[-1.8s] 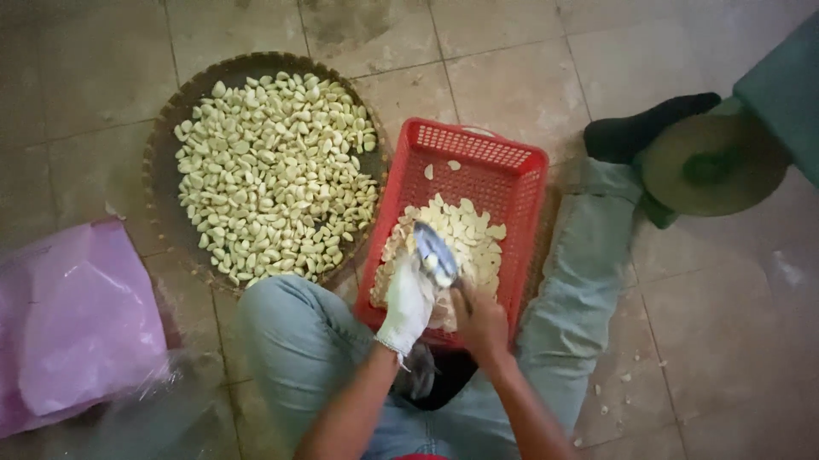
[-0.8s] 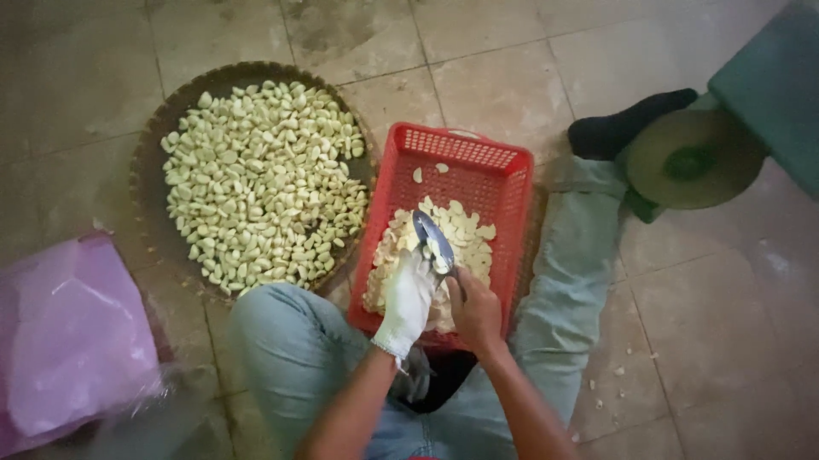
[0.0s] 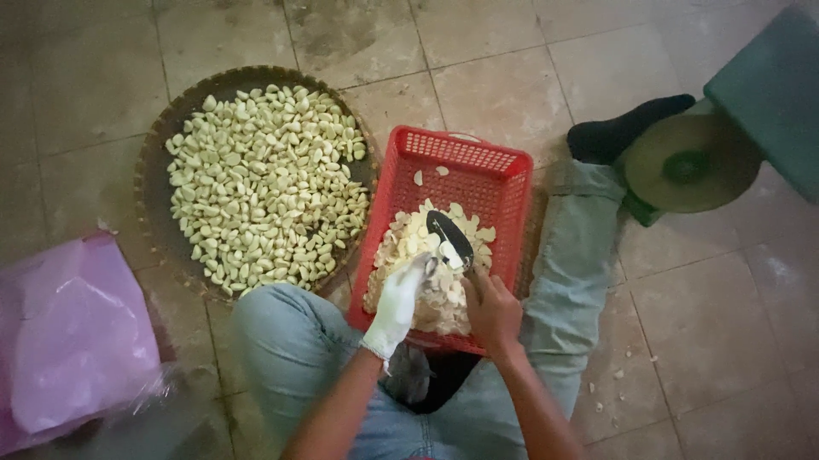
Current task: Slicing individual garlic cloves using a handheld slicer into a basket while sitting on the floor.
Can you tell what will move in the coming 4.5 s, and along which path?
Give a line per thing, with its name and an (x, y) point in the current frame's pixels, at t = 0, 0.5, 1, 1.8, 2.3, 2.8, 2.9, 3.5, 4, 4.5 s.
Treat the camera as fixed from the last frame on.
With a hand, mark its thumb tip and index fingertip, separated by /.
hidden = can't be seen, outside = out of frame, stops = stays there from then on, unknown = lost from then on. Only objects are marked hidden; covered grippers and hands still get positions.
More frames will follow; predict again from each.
handheld metal slicer: (452, 241) (460, 244) (482, 248) (490, 247) (489, 249) (497, 246) (495, 247) (491, 241) (485, 245) (419, 266)
round woven tray of garlic cloves: (258, 185) (258, 185) (258, 185) (226, 152) (205, 166) (230, 168) (232, 170) (235, 174) (251, 190) (251, 190)
left hand: (426, 256)/(436, 254) (451, 301)/(453, 282) (403, 275)/(396, 275) (287, 228)/(283, 229) (328, 190)/(312, 188) (321, 226)/(321, 227) (327, 231)/(323, 232) (344, 190)/(339, 182) (358, 213)/(358, 198) (421, 305)/(433, 292)
right hand: (466, 280)/(476, 264) (471, 285)/(484, 266) (493, 294)/(505, 273) (494, 293)/(506, 274) (496, 296)/(505, 277) (501, 291)/(510, 275) (498, 291)/(507, 273) (495, 290)/(504, 271) (483, 292)/(495, 272) (423, 329)/(428, 294)

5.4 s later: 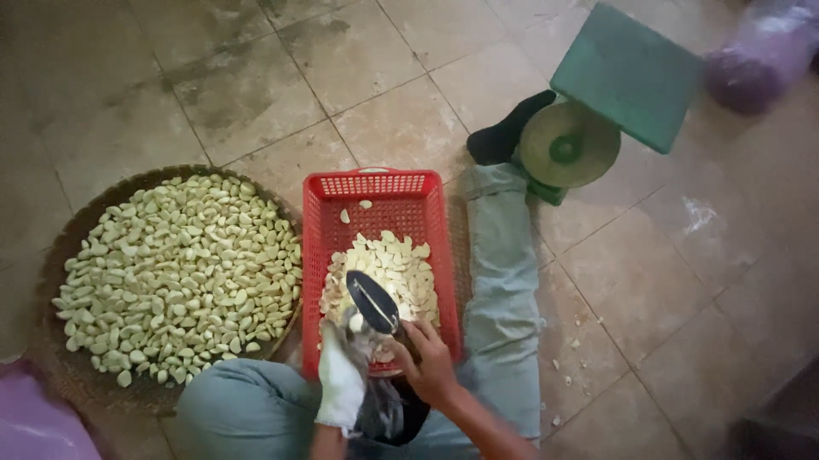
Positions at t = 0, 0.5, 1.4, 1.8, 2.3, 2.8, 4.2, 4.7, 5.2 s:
handheld metal slicer: (375, 305) (365, 295) (375, 281) (377, 280) (376, 291) (372, 297) (396, 267) (396, 269) (396, 276)
handful of peeled garlic cloves: (357, 325) (358, 309) (372, 293) (370, 292) (371, 297) (369, 303) hidden hidden hidden
left hand: (324, 322)/(356, 306) (339, 303)/(351, 291) (341, 282)/(364, 275) (341, 291)/(365, 278) (340, 282)/(361, 268) (339, 286)/(363, 271) (386, 314)/(382, 300) (255, 268)/(245, 262) (250, 278)/(242, 278)
right hand: (391, 345)/(398, 323) (388, 331)/(392, 311) (394, 318)/(397, 300) (395, 315)/(401, 299) (395, 322)/(399, 306) (397, 328)/(400, 309) (420, 302)/(422, 280) (419, 306)/(420, 284) (415, 312)/(423, 291)

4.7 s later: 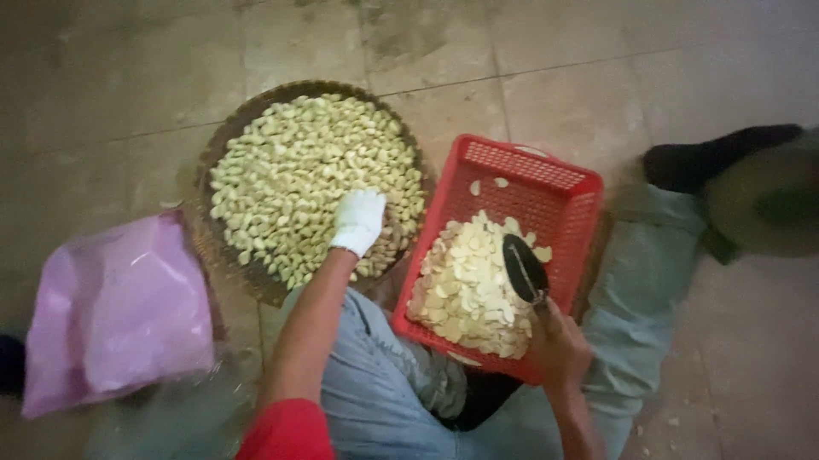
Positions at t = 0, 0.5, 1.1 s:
left hand: (382, 213)/(375, 205) (376, 221)/(368, 217) (484, 324)/(492, 309)
right hand: (537, 317)/(549, 296) (532, 322)/(549, 305) (511, 330)/(518, 309)

